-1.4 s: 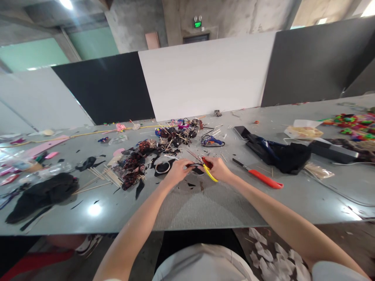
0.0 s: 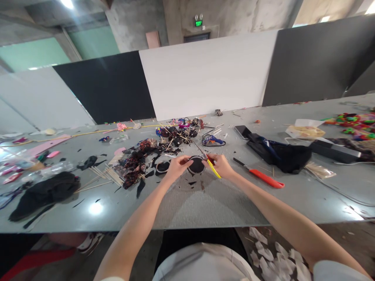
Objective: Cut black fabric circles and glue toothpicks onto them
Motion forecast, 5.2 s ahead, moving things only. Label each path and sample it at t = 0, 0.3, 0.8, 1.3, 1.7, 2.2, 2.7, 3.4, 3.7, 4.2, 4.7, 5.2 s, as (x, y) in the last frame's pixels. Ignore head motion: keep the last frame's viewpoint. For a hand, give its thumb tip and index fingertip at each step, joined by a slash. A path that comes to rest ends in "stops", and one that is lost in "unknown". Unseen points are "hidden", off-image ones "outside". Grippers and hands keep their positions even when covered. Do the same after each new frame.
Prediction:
yellow and red handled scissors: (209, 162) (209, 162) (209, 161) (210, 160) (213, 156) (214, 154) (216, 155) (218, 160) stops
black fabric circle on a ring: (197, 165) (198, 166) (197, 166) (196, 163) (195, 160) (194, 156) (193, 154) (195, 156) stops
left hand: (193, 161)/(192, 160) (193, 162)/(193, 162) (193, 162)/(192, 163) (192, 161)/(190, 161) (190, 159)/(189, 159) (188, 163)/(191, 160) stops
right hand: (203, 163)/(210, 165) (204, 163)/(211, 165) (204, 163)/(211, 165) (203, 162)/(208, 164) (205, 157)/(207, 160) (206, 155)/(210, 159) (208, 159)/(217, 162) (211, 164)/(223, 166) (213, 165)/(223, 168) (212, 164)/(224, 167) (213, 165)/(223, 168) (212, 166)/(224, 165)

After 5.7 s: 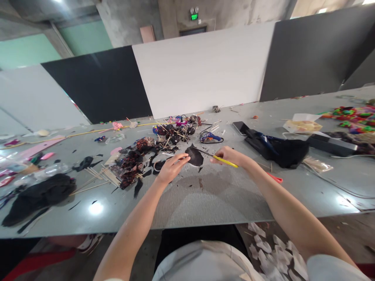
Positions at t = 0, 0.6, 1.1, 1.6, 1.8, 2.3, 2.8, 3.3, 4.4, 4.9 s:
yellow and red handled scissors: (216, 157) (214, 157) (215, 151) (209, 152) (210, 152) (210, 152) (211, 151) (211, 151) (213, 156) (213, 157)
left hand: (184, 164)/(190, 158) (184, 164)/(192, 159) (185, 165)/(193, 160) (187, 167)/(195, 161) (188, 163)/(193, 157) (192, 158)/(193, 157) (191, 157)/(192, 155) (190, 156)/(189, 154) stops
right hand: (209, 162)/(222, 164) (207, 161)/(222, 163) (208, 152)/(215, 159) (203, 158)/(212, 162) (202, 156)/(212, 161) (200, 155)/(211, 162) (202, 153)/(212, 160) (202, 153)/(210, 159) (208, 158)/(218, 160) (207, 162)/(219, 163)

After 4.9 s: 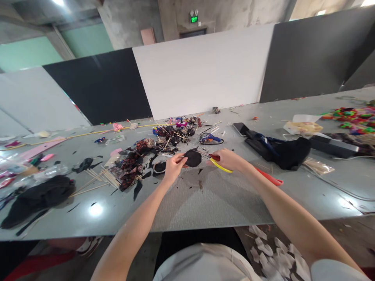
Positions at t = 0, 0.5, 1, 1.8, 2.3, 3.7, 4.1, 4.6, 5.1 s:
right hand: (207, 164)/(219, 165) (206, 163)/(220, 166) (206, 162)/(219, 165) (207, 161)/(219, 164) (207, 158)/(219, 163) (202, 159)/(205, 158) (203, 159)/(205, 158) (202, 160)/(205, 156) (204, 156)/(208, 156)

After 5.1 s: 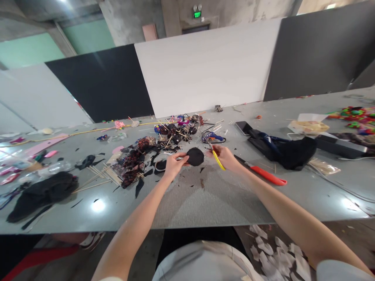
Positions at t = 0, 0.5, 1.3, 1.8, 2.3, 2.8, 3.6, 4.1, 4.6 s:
black fabric circle on a ring: (195, 157) (194, 156) (201, 164) (201, 164) (201, 165) (201, 164) (197, 159) stops
left hand: (189, 156)/(188, 156) (189, 155)/(187, 155) (195, 162)/(194, 161) (196, 162)/(194, 156) (196, 164)/(197, 160) (195, 163)/(195, 158) (191, 158)/(191, 154) stops
right hand: (206, 154)/(210, 155) (208, 157)/(216, 156) (203, 159)/(205, 156) (203, 158)/(205, 156) (203, 158)/(204, 156) (204, 158)/(205, 156) (211, 157)/(217, 155) (211, 159)/(220, 160) (210, 160)/(221, 162)

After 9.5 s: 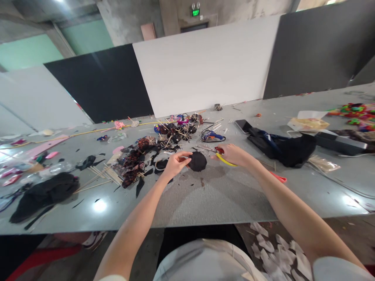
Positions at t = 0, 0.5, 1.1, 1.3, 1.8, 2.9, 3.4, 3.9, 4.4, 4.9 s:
yellow and red handled scissors: (217, 154) (218, 158) (218, 159) (218, 159) (219, 160) (213, 155) (221, 166) (221, 168) (220, 168) hidden
black fabric circle on a ring: (197, 162) (198, 163) (198, 164) (198, 164) (198, 165) (190, 152) (190, 152) (197, 158) stops
left hand: (191, 159)/(192, 155) (192, 160)/(190, 150) (192, 161)/(189, 149) (192, 161)/(189, 150) (193, 161)/(190, 151) (184, 152)/(181, 146) (184, 152)/(183, 148) (191, 156)/(190, 152) stops
right hand: (212, 157)/(219, 156) (212, 162)/(223, 162) (213, 163)/(225, 164) (213, 163)/(226, 164) (213, 162)/(226, 164) (205, 156)/(217, 162) (219, 168)/(229, 179) (215, 173)/(233, 178) (215, 172)/(228, 182) unknown

